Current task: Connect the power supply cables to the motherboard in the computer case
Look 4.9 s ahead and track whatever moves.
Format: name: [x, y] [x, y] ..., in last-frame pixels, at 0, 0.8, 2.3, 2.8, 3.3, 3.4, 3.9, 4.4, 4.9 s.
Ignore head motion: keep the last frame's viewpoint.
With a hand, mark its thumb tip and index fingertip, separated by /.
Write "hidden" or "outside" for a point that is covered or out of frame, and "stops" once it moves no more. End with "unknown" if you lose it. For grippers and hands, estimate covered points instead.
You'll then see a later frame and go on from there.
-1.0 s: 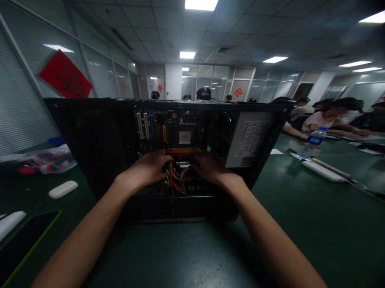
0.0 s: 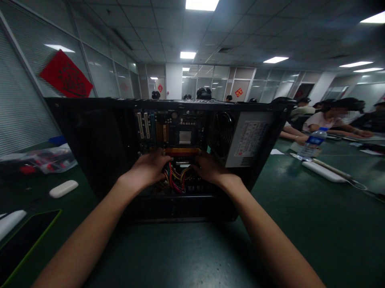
left hand: [162, 172]/[169, 162] [166, 178]/[175, 170] [174, 168]/[174, 167] [175, 166]/[179, 161] [175, 167]/[176, 166] stops
right hand: [193, 165]/[195, 165] [193, 166]/[195, 166] [192, 166]/[192, 165] [190, 167]/[191, 164] [188, 166]/[187, 165] stops

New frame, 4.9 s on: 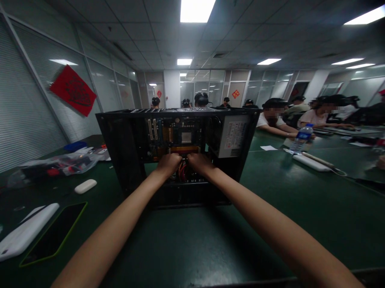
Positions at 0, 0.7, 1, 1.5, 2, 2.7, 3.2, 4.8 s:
black open computer case: [179, 156] [179, 156] [179, 154] [180, 150] [180, 154] [176, 155] [229, 151] [272, 148]
multicolored power cable bundle with black connector: [183, 167] [183, 168] [184, 170] [186, 168] [185, 168] [267, 155] stops
left hand: [180, 162]/[180, 163] [181, 162]/[183, 164] [182, 162]/[183, 164] [183, 162]/[182, 164] [178, 159]/[179, 160] [165, 185]/[154, 185] [207, 183]/[196, 183] [267, 176]/[260, 172]
right hand: [190, 160]/[189, 161] [192, 162]/[190, 162] [193, 161]/[192, 164] [195, 162]/[193, 163] [193, 161]/[195, 163] [198, 185]/[204, 185] [235, 179]/[241, 183] [286, 160]/[282, 169]

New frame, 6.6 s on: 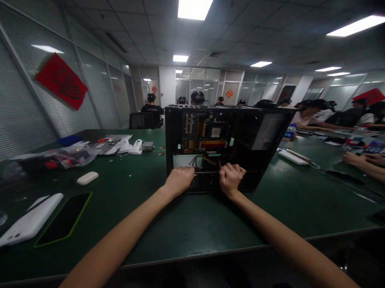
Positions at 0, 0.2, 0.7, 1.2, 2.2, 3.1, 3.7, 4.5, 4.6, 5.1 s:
black open computer case: [221, 149] [199, 150] [184, 153] [185, 145] [186, 147] [191, 146] stops
multicolored power cable bundle with black connector: [217, 158] [217, 158] [217, 158] [217, 158] [217, 158] [217, 158] [217, 158] [188, 164] [190, 165] [186, 160]
left hand: [195, 175]/[191, 175] [176, 179]/[170, 180] [163, 179]/[156, 182] [163, 181]/[162, 177] [163, 180]/[163, 176] [164, 180]/[164, 178] [164, 181]/[165, 177] [164, 181]/[165, 178] [164, 181]/[165, 178] [178, 171]/[177, 160]
right hand: [222, 167]/[222, 174] [201, 170]/[203, 175] [187, 176]/[195, 177] [195, 174]/[203, 177] [193, 171]/[201, 176] [202, 171]/[205, 179] [200, 174]/[204, 180] [198, 175]/[195, 175] [197, 173]/[194, 175] [187, 143]/[190, 152]

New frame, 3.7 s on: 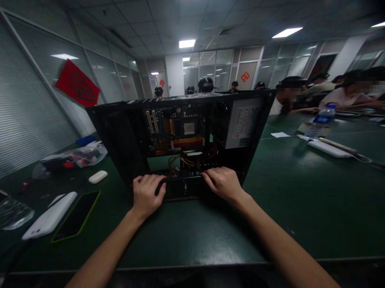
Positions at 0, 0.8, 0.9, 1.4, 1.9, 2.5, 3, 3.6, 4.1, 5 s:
multicolored power cable bundle with black connector: [192, 162] [193, 161] [194, 163] [188, 158] [188, 158] [199, 150] [202, 149] [205, 148] [204, 151] [202, 152]
left hand: [164, 183]/[165, 178] [163, 183]/[165, 179] [163, 183]/[165, 179] [176, 173]/[176, 160] [184, 159]/[184, 157] [191, 159]/[192, 131] [196, 157]/[193, 128] [194, 158]/[197, 129] [194, 160]/[201, 130] [196, 162]/[197, 135]
right hand: [204, 174]/[209, 180] [203, 173]/[200, 174] [202, 171]/[199, 173] [186, 140]/[191, 150] [186, 144]/[186, 150] [191, 146]/[192, 146] [194, 145]/[191, 142] [198, 143]/[187, 140] [200, 146]/[186, 140] [195, 149]/[180, 140]

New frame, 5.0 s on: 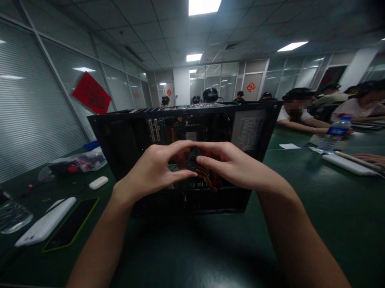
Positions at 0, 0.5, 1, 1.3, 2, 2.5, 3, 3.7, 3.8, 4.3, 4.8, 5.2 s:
multicolored power cable bundle with black connector: [200, 166] [195, 163] [195, 162] [189, 161] [192, 169] [193, 171] [189, 172] stops
left hand: [195, 175]/[197, 146] [192, 173]/[196, 146] [193, 169]/[191, 143] [184, 168]/[184, 144] [186, 160]/[188, 154] [186, 161]/[189, 160] [185, 166]/[190, 166] [184, 165]/[186, 164] stops
right hand: [194, 161]/[179, 151] [192, 165]/[184, 132] [196, 149]/[186, 129] [195, 154]/[180, 144] [191, 159]/[187, 156] [198, 161]/[195, 161] [194, 168]/[191, 166] [194, 168]/[191, 165] [194, 167]/[192, 166] [193, 164]/[191, 162] [192, 162]/[189, 161] [191, 162]/[189, 161]

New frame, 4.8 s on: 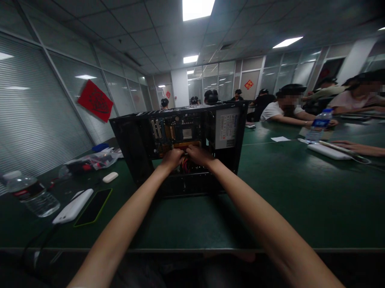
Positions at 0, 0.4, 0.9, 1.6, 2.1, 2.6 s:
left hand: [184, 158]/[184, 157] [184, 156]/[185, 158] [184, 156]/[185, 157] [185, 157]/[187, 157] [174, 161]/[174, 168] [172, 178]/[163, 179]
right hand: [189, 155]/[187, 154] [188, 154]/[187, 154] [195, 156]/[195, 157] [196, 156]/[195, 158] [196, 165]/[202, 168] [197, 175]/[205, 174]

